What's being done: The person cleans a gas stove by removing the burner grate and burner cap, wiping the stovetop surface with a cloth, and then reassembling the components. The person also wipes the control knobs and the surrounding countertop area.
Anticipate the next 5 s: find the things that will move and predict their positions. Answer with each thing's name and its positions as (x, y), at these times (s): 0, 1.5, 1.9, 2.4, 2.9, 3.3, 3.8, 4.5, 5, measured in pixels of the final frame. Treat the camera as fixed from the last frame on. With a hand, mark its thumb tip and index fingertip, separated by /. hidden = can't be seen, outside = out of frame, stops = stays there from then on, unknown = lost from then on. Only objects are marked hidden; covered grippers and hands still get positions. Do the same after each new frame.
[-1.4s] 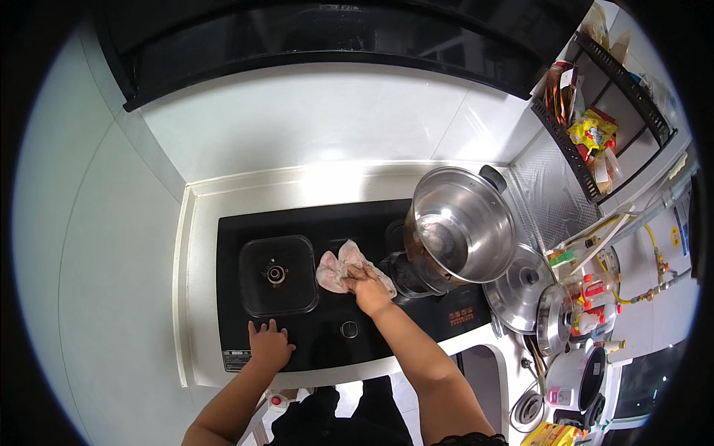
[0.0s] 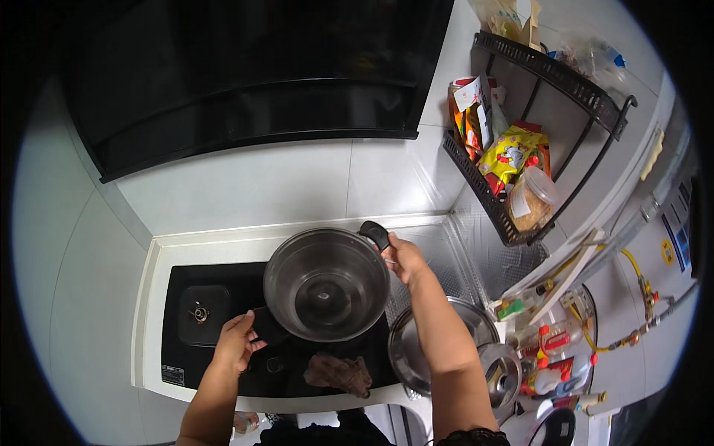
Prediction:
pink cleaning cloth: (338, 374) (338, 374) (326, 369) (347, 359) (377, 352) (302, 371) (361, 378) (372, 363) (292, 389)
steel pot with black handles: (327, 285) (434, 252) stops
left hand: (248, 310)/(260, 315) (385, 212)/(379, 217) (295, 313)/(291, 298) (241, 361)/(239, 352) (246, 369)/(245, 358) (243, 371)/(242, 360) (227, 371)/(224, 360) (246, 392)/(244, 380) (230, 389)/(220, 374)
right hand: (389, 235)/(382, 244) (495, 265)/(495, 268) (337, 379)/(341, 359) (348, 374)/(353, 359) (380, 364)/(390, 353) (307, 383)/(306, 369) (366, 388)/(367, 379) (375, 378)/(376, 366) (289, 405)/(284, 397)

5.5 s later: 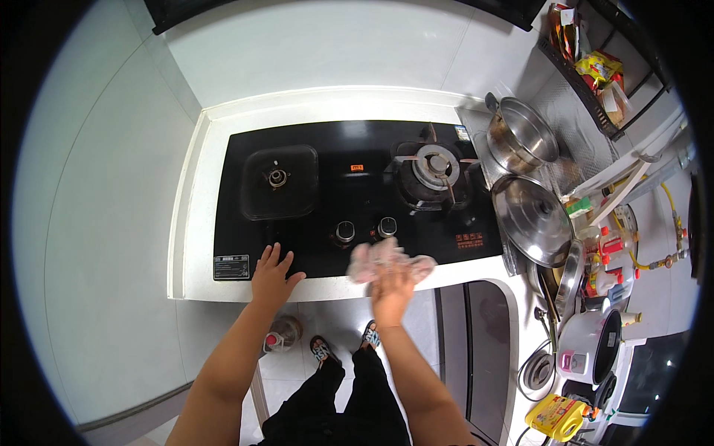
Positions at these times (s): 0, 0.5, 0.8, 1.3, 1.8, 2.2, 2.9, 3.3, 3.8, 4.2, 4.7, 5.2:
pink cleaning cloth: (386, 262) (411, 269) (415, 276) (434, 264) (440, 273) (433, 249) (402, 237) (398, 239) (398, 239) (398, 237) (394, 239) (390, 240)
left hand: (303, 275)/(289, 253) (374, 276)/(369, 257) (405, 259)/(406, 260) (447, 281)/(446, 270) (430, 262)/(432, 261) (387, 253)/(367, 224) (384, 244)/(384, 221) (386, 241)/(381, 221) (386, 244)/(382, 225) (384, 245)/(381, 225) (380, 244)/(380, 222) (380, 242)/(377, 223)
right hand: (378, 280)/(380, 266) (449, 256)/(431, 250) (449, 259)/(430, 251) (486, 252)/(450, 254) (465, 262)/(443, 255) (444, 241)/(443, 228) (394, 233)/(395, 224) (391, 226)/(393, 213) (395, 236)/(397, 224) (392, 239)/(398, 228) (388, 234)/(397, 229) (385, 224)/(395, 221)

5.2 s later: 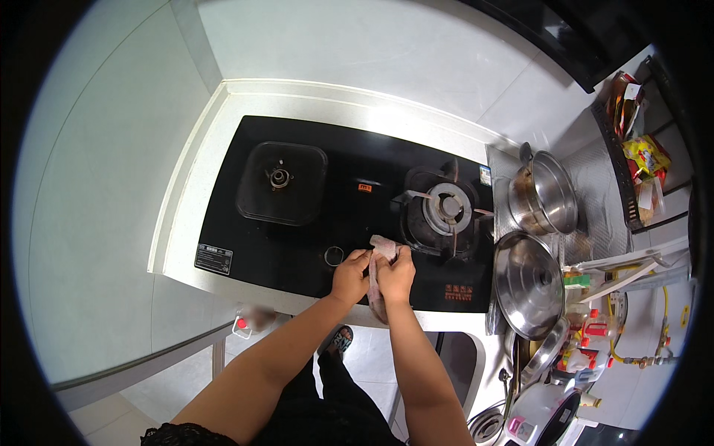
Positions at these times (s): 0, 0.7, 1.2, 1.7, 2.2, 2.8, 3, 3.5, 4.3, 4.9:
pink cleaning cloth: (380, 271) (387, 276) (384, 279) (382, 268) (349, 272) (344, 288) (344, 272) (328, 290) (332, 295) (343, 264)
left hand: (369, 269)/(372, 251) (369, 272)/(374, 251) (371, 271)/(375, 248) (320, 273)/(313, 245) (332, 264)/(341, 248) (332, 268)/(338, 245) (330, 264)/(342, 245) (325, 265)/(335, 243) (328, 268)/(336, 244) (333, 267)/(341, 249)
right hand: (379, 254)/(391, 254) (388, 273)/(392, 266) (389, 265)/(393, 257) (385, 281)/(390, 265) (347, 269)/(359, 262) (358, 288)/(363, 282) (355, 259)/(357, 254) (335, 280)/(334, 266) (341, 285)/(340, 276) (342, 253)/(357, 247)

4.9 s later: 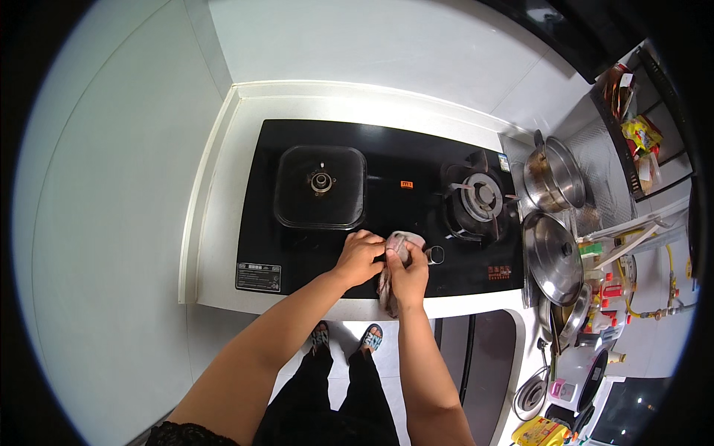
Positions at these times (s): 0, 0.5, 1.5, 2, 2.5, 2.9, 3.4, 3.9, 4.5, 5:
pink cleaning cloth: (395, 262) (398, 273) (392, 262) (384, 275) (400, 275) (357, 266) (398, 287) (388, 291) (394, 279) (391, 285)
left hand: (383, 266)/(389, 247) (386, 267)/(392, 247) (348, 260)/(362, 244) (345, 269)/(354, 253) (328, 285)/(334, 269) (301, 279)/(297, 258) (300, 282)/(295, 260) (369, 263)/(378, 244) (374, 268)/(375, 249) (377, 267)/(375, 244)
right hand: (394, 251)/(406, 244) (408, 255)/(416, 260) (379, 255)/(392, 238) (386, 254)/(402, 247) (426, 235)/(431, 247) (329, 272)/(347, 250) (390, 288)/(402, 274) (363, 287)/(368, 267) (390, 277)/(394, 257) (391, 277)/(394, 255)

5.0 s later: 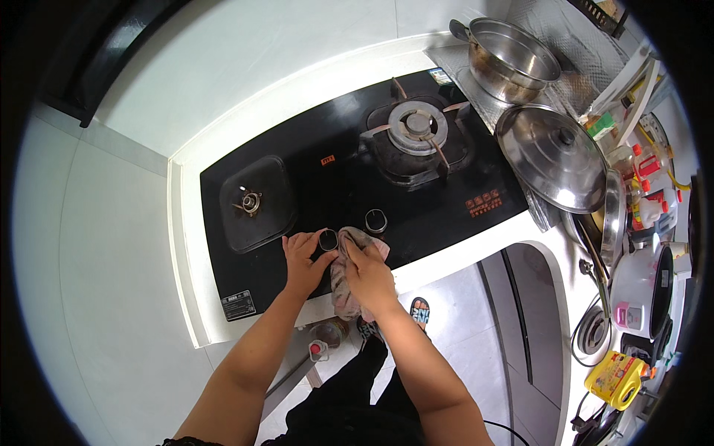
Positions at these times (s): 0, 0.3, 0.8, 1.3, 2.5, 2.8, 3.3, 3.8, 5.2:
pink cleaning cloth: (353, 268) (353, 266) (353, 266) (350, 275) (339, 286) (342, 290) (342, 288) (338, 290) (336, 292)
left hand: (336, 254)/(325, 232) (336, 254)/(327, 233) (339, 254)/(330, 232) (344, 254)/(332, 231) (337, 241)/(336, 236) (336, 239)/(340, 239) (335, 238)/(334, 236) (332, 241)/(333, 235) (332, 246)/(332, 241)
right hand: (349, 260)/(344, 236) (347, 265)/(344, 241) (348, 250)/(343, 226) (354, 267)/(349, 242) (356, 240)/(354, 217) (353, 241)/(351, 218) stops

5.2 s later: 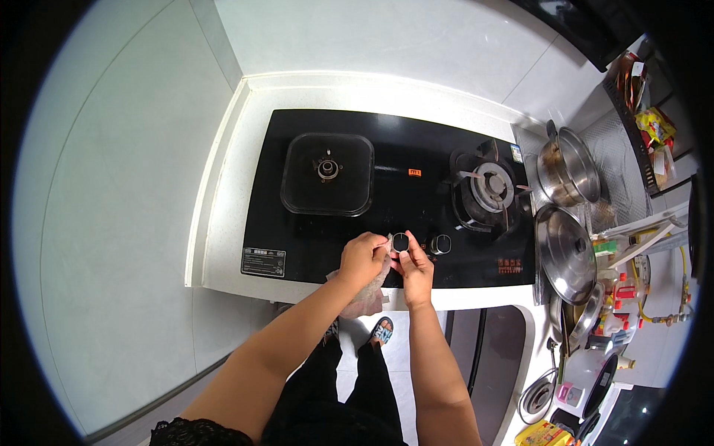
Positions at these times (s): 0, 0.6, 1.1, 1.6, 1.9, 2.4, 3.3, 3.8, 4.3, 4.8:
pink cleaning cloth: (368, 288) (370, 286) (368, 271) (410, 265) (405, 270) (442, 274) (455, 272) (457, 269) (457, 266) (459, 261)
left hand: (384, 246)/(385, 241) (384, 232)/(384, 228) (358, 246)/(363, 243) (379, 249)/(379, 230) (385, 251)/(387, 231) (400, 258)/(399, 236) (421, 254)/(425, 229) (415, 251)/(424, 228) (414, 251)/(421, 226) (420, 256)/(425, 230)
right hand: (401, 251)/(405, 231) (400, 251)/(406, 231) (366, 285)/(386, 266) (407, 261)/(426, 247) (405, 259)/(418, 234) (459, 258)/(457, 247) (444, 251)/(440, 235) (439, 259)/(437, 250) (438, 249)/(434, 243) (435, 236)/(437, 231)

